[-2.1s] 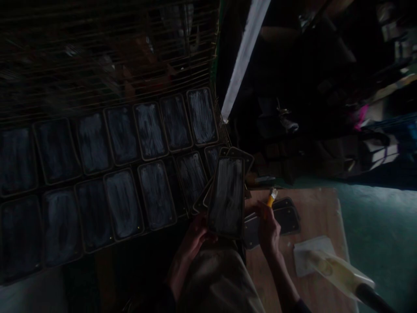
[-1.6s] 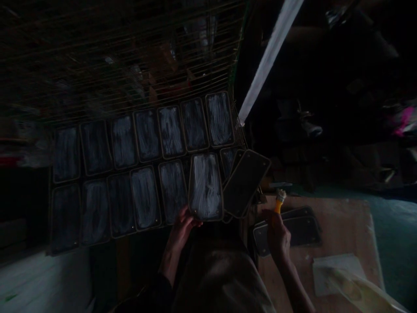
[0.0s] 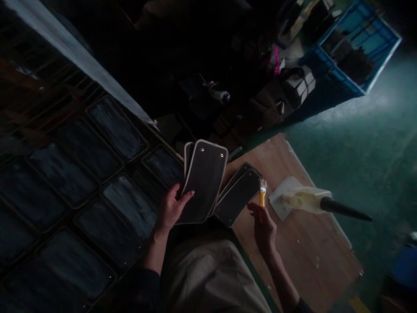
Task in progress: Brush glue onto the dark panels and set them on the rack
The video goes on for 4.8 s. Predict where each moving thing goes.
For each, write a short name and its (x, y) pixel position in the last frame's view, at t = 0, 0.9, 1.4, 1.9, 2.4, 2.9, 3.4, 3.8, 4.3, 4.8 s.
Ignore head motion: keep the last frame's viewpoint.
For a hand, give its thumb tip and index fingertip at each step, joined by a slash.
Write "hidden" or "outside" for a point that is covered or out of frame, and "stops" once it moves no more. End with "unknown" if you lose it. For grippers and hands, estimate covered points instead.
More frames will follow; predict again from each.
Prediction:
yellow-handled glue brush: (262, 196) (265, 185) (253, 200) (240, 225) (254, 180) (242, 202) (247, 211) (255, 177) (249, 219) (246, 226)
right hand: (255, 212)/(251, 205) (265, 196)/(261, 188) (254, 213)/(251, 206) (242, 234)/(238, 230) (256, 189)/(252, 183) (247, 212)/(240, 207) (254, 215)/(248, 211) (257, 187)/(253, 181) (254, 225)/(248, 222) (249, 236)/(244, 230)

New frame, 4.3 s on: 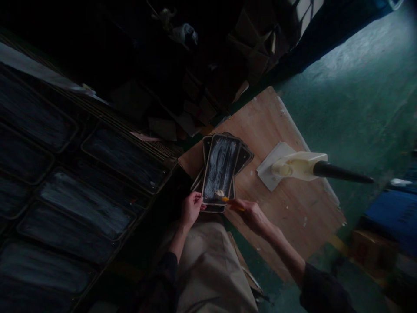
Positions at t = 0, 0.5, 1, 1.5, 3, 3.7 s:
yellow-handled glue brush: (227, 200) (226, 207) (235, 206) (231, 212) hidden (229, 196)
dark rectangular panel: (221, 170) (221, 169) (221, 170) (221, 171) (190, 198) (112, 175)
left hand: (205, 197)/(202, 197) (204, 197)/(202, 197) (204, 198)/(202, 197) (206, 197)/(202, 196) (159, 237)/(171, 213) (126, 211)/(126, 205)
right hand: (232, 207)/(227, 203) (228, 218)/(224, 212) (237, 215)/(234, 209) (234, 217)/(230, 213) unknown

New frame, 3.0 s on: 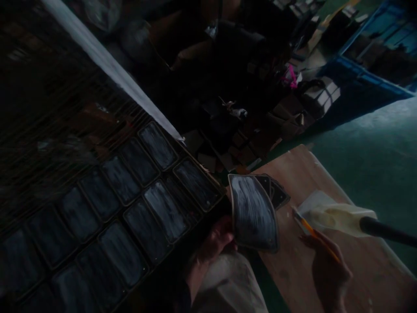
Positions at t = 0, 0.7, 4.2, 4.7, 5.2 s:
yellow-handled glue brush: hidden (275, 223) outside outside outside
dark rectangular panel: (253, 213) (188, 191) (183, 195) (183, 195) hidden
left hand: (234, 233)/(236, 222) (194, 219)/(191, 215) unknown

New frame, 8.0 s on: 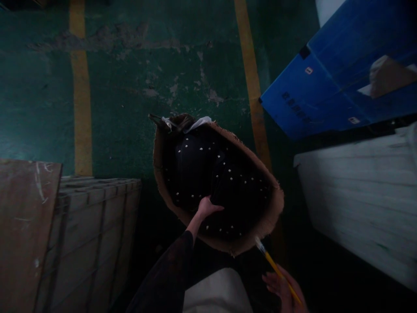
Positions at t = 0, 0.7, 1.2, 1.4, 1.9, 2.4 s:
yellow-handled glue brush: (274, 265) (266, 261) (271, 254) (264, 224) (233, 195) (213, 165)
thick stack of dark studded panels: (227, 193) (233, 193) (209, 195) (197, 192) (177, 189) (177, 187)
left hand: (222, 208)/(217, 200) (229, 206)/(225, 196) (206, 202)/(205, 194) (194, 200)/(193, 190) (176, 198)/(175, 189) (175, 195)/(174, 186)
right hand: (283, 276)/(275, 269) (273, 270)/(269, 265) (276, 267)/(272, 258) (261, 236)/(258, 226) (220, 205)/(221, 199) (218, 183)/(211, 179)

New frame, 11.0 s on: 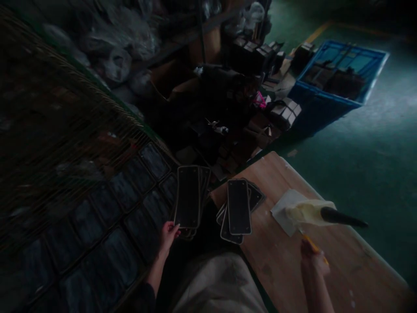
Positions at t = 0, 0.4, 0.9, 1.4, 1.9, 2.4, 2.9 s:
yellow-handled glue brush: hidden (216, 199) (164, 180) (165, 217) (180, 175) (177, 217) (165, 203)
dark rectangular panel: (188, 197) (186, 198) (180, 198) (181, 194) stops
left hand: (181, 223)/(176, 224) (176, 224)/(174, 225) (169, 223)/(169, 224) stops

